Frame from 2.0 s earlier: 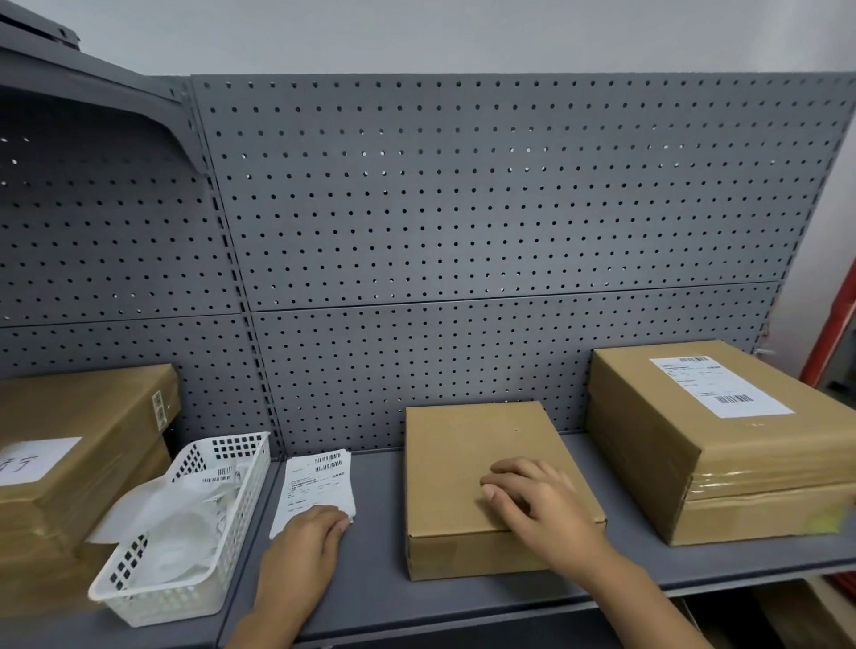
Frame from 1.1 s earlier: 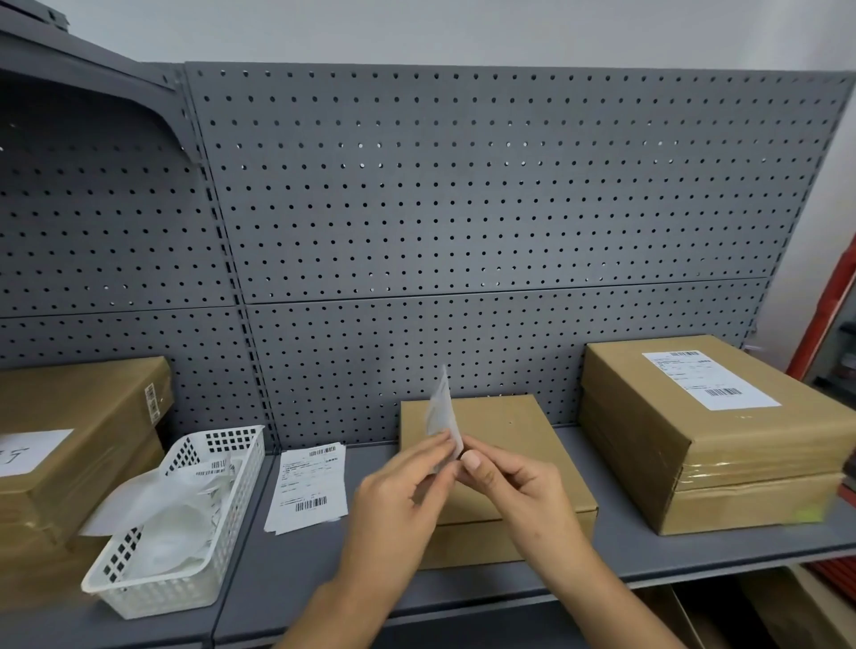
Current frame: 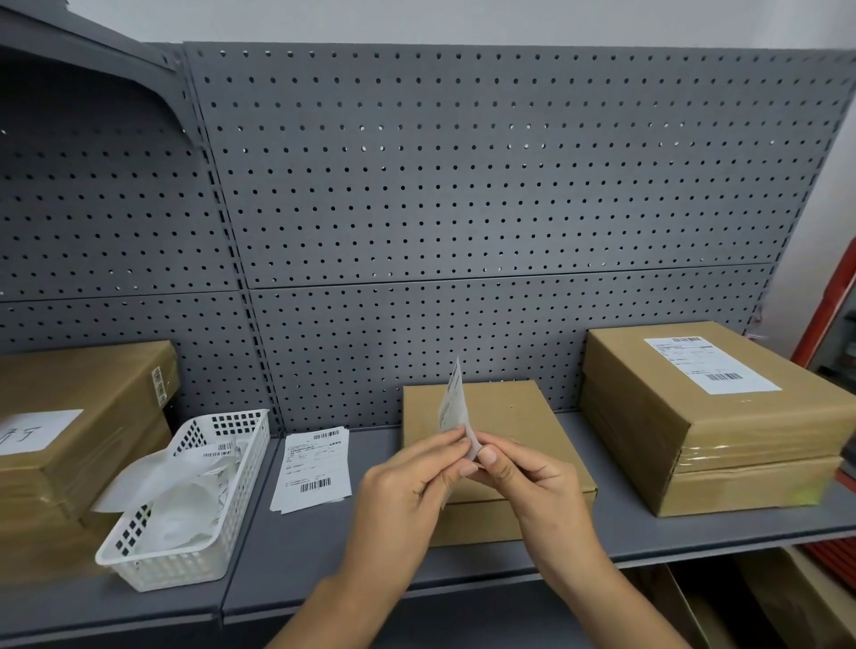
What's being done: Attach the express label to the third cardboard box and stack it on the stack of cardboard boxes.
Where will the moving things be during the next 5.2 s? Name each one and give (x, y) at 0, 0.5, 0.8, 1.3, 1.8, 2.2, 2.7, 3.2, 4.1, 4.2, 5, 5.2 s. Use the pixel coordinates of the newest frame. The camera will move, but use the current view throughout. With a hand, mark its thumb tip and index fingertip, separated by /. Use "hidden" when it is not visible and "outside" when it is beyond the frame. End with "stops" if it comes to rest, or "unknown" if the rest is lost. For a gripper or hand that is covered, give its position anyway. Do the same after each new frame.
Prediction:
white express label: (457, 412) (456, 412) (456, 413) (460, 414) (458, 414) (463, 452) (451, 457) (445, 451) (356, 422) (347, 422) outside outside
translucent label backing paper: hidden hidden hidden hidden hidden hidden (470, 456) (493, 451) (544, 424) (527, 417) (193, 407) (141, 466)
left hand: (465, 465)/(471, 435) (462, 468)/(468, 436) (462, 466)/(468, 437) (466, 466)/(474, 441) (463, 465)/(473, 446) (455, 464)/(467, 456) (435, 445)/(445, 452) (408, 439)/(419, 446) (296, 407)/(309, 398) (277, 411)/(289, 404) outside outside
right hand: (487, 452)/(470, 432) (486, 454)/(470, 434) (484, 454)/(472, 448) (484, 456)/(477, 461) (479, 460)/(474, 470) (470, 469)/(466, 478) (485, 446)/(484, 462) (506, 447)/(522, 464) (575, 423)/(576, 415) (551, 417)/(546, 400) (213, 447)/(197, 430) (177, 472)/(179, 481)

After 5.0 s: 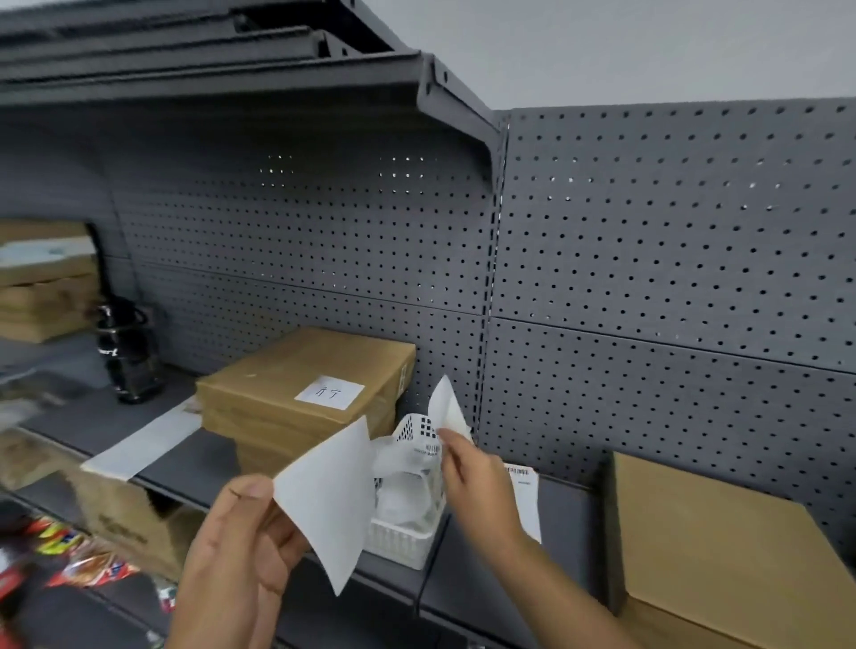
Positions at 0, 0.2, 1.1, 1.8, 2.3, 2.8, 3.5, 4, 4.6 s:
white express label: (332, 498) (298, 498) (338, 488) (422, 456) (492, 463) (557, 493) (624, 526) (645, 529) (766, 523)
translucent label backing paper: (448, 412) (393, 446) (404, 465) (409, 473) stops
left hand: (260, 480)/(276, 497) (231, 480)/(239, 501) (292, 468)/(302, 475) (403, 454)/(408, 468) (546, 538)/(536, 534) (512, 490)/(506, 474) (579, 522)/(593, 512) (595, 525)/(609, 502) (726, 539)/(730, 496)
right hand: (448, 451)/(436, 431) (408, 460)/(405, 468) (413, 458)/(416, 479) (505, 461)/(476, 465) (521, 463)/(531, 480) (596, 482)/(595, 489) (669, 569)/(675, 502) (698, 578)/(689, 515) (808, 578)/(808, 500)

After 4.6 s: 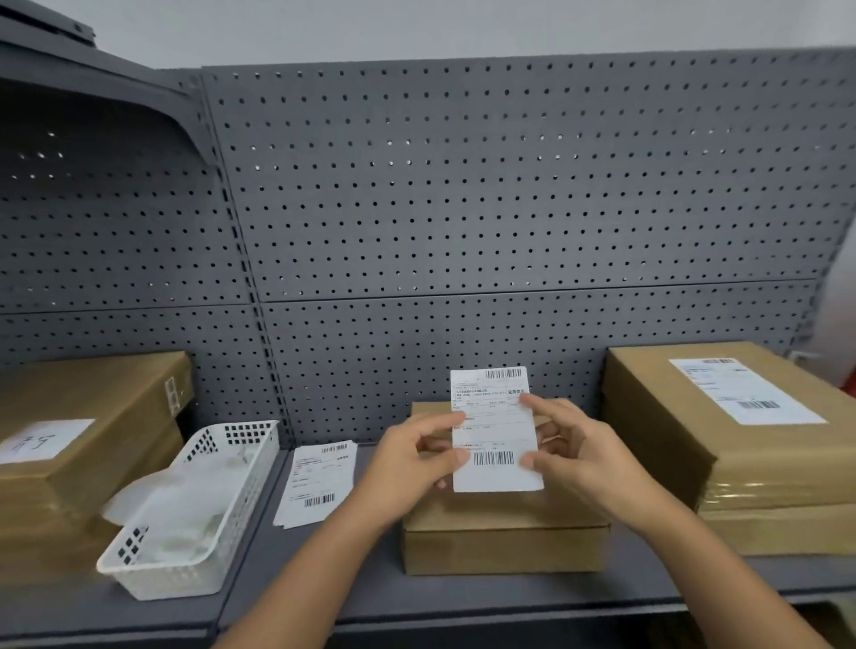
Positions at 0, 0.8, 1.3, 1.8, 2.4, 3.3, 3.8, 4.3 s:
white express label: (494, 430) (498, 443) (496, 445) stops
left hand: (466, 453)/(468, 416) (468, 463)/(470, 433) (467, 471)/(471, 438) (470, 470)/(471, 438) (482, 469)/(472, 424) (492, 471)/(466, 407) (483, 436)/(467, 415) (481, 441)/(458, 407)
right hand: (523, 461)/(520, 400) (528, 475)/(522, 419) (522, 476)/(521, 422) (521, 475)/(521, 419) (515, 475)/(526, 394) (510, 494)/(524, 398) (499, 459)/(519, 398) (501, 441)/(534, 391)

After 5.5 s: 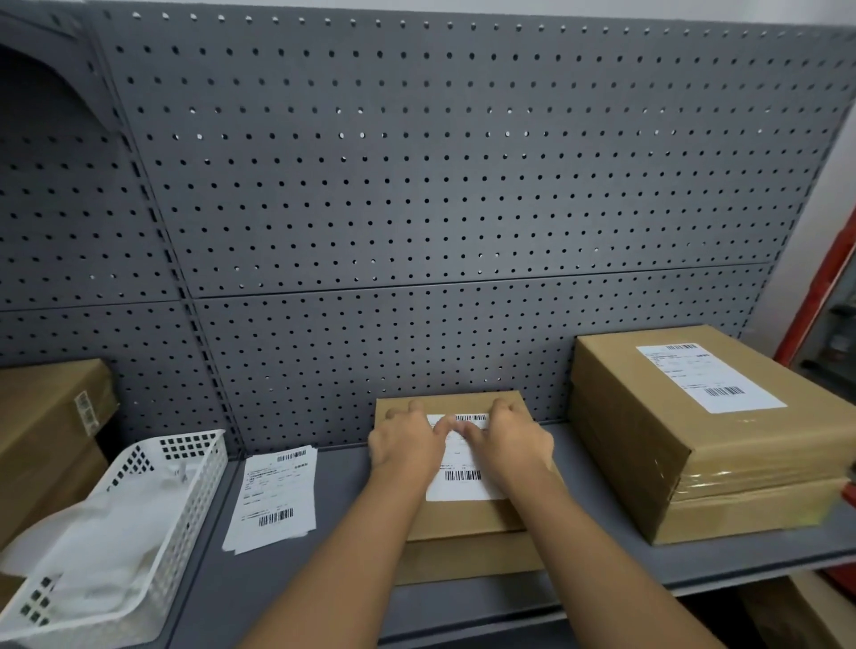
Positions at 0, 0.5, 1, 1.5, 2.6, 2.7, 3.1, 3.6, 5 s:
plain flat cardboard box: (464, 484) (464, 484) (464, 484) (464, 484) (464, 484) (464, 484) (467, 485) (469, 478) (726, 353)
white express label: (463, 456) (463, 455) (462, 458) (464, 456) (464, 457) (467, 459) (464, 457) (466, 450) (738, 313)
left hand: (446, 411)/(414, 415) (438, 401)/(415, 406) (423, 397)/(403, 399) (435, 417)/(416, 401) (458, 481)/(461, 457) (437, 473)/(447, 446) (403, 496)/(378, 470) (389, 493)/(398, 463) (721, 341)/(623, 322)
right hand: (461, 415)/(495, 418) (476, 404)/(493, 413) (495, 402)/(502, 412) (474, 419)/(486, 410) (509, 485)/(478, 478) (540, 486)/(505, 480) (545, 481)/(554, 471) (555, 478)/(533, 487) outside

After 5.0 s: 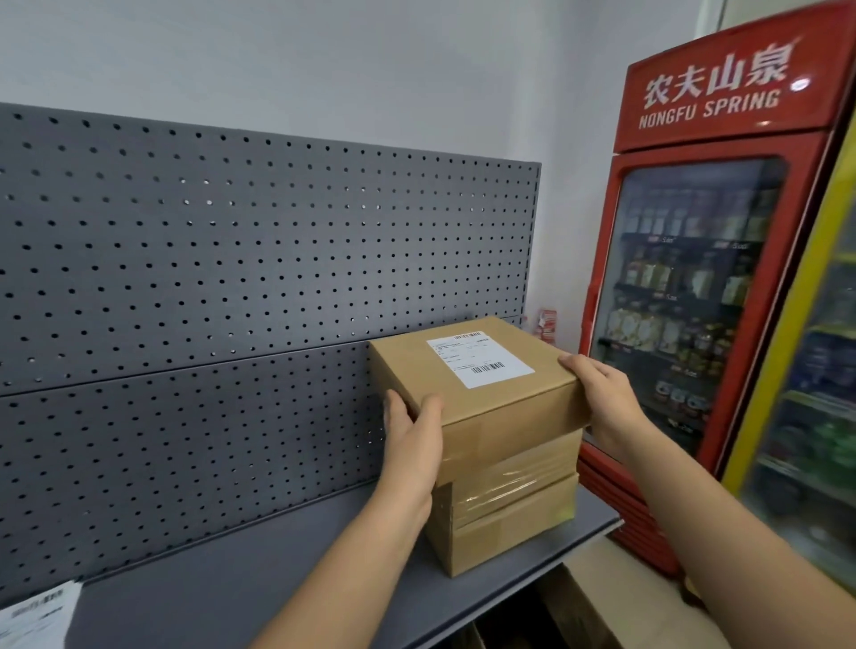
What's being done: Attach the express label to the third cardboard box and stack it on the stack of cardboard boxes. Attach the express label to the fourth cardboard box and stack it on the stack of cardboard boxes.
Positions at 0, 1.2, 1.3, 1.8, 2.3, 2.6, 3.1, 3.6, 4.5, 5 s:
cardboard box with handwritten note: outside outside outside outside outside outside outside outside outside (97, 558)
left hand: (440, 386)/(391, 378) (431, 386)/(401, 377) (425, 399)/(401, 380) (288, 475)/(274, 417) outside outside unknown
right hand: (560, 356)/(549, 366) (587, 360)/(577, 363) (583, 371)/(580, 358) (422, 417)/(415, 388) (154, 492)/(164, 443) outside outside outside outside (199, 526)/(168, 501)

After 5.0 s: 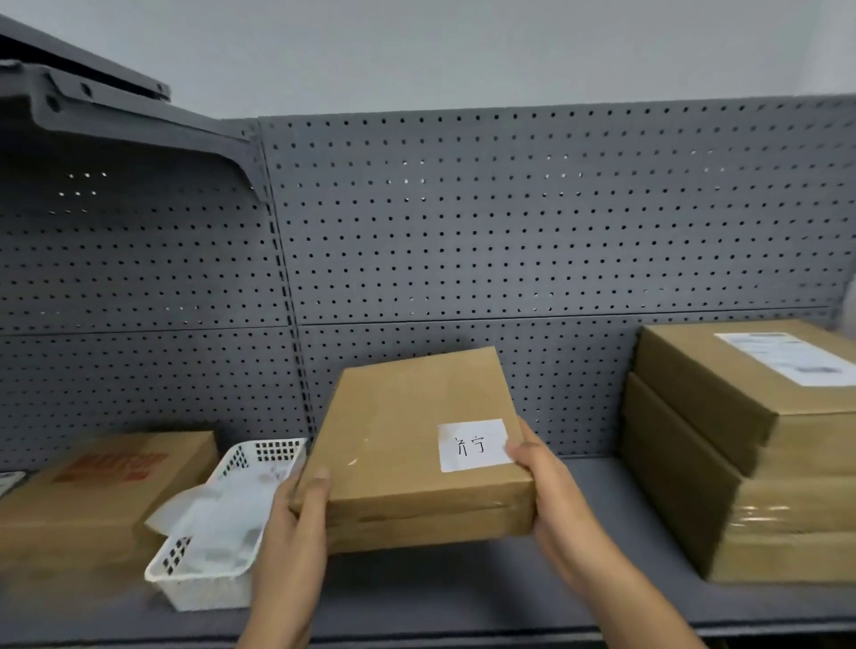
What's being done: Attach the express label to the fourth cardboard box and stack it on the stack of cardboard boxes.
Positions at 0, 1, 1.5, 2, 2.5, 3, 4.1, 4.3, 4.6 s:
cardboard box with handwritten note: (417, 448) (512, 504) stops
white express label: (353, 495) (353, 495) (353, 495) (352, 501) (348, 472) (481, 467) (482, 445) (485, 439) (487, 433)
left hand: (316, 462)/(315, 451) (443, 520)/(418, 506) (367, 530)/(366, 492) (358, 556)/(363, 541) (338, 497)/(337, 501) (470, 497)/(467, 492) (479, 491)/(484, 473) (480, 484)/(486, 464) (492, 485)/(489, 455)
right hand: (508, 447)/(484, 421) (589, 518)/(571, 487) (532, 496)/(517, 477) (510, 510)/(499, 494) (510, 510)/(499, 494) (497, 461)/(479, 478) (500, 476)/(475, 473) (502, 472)/(476, 462) (508, 465)/(483, 451)

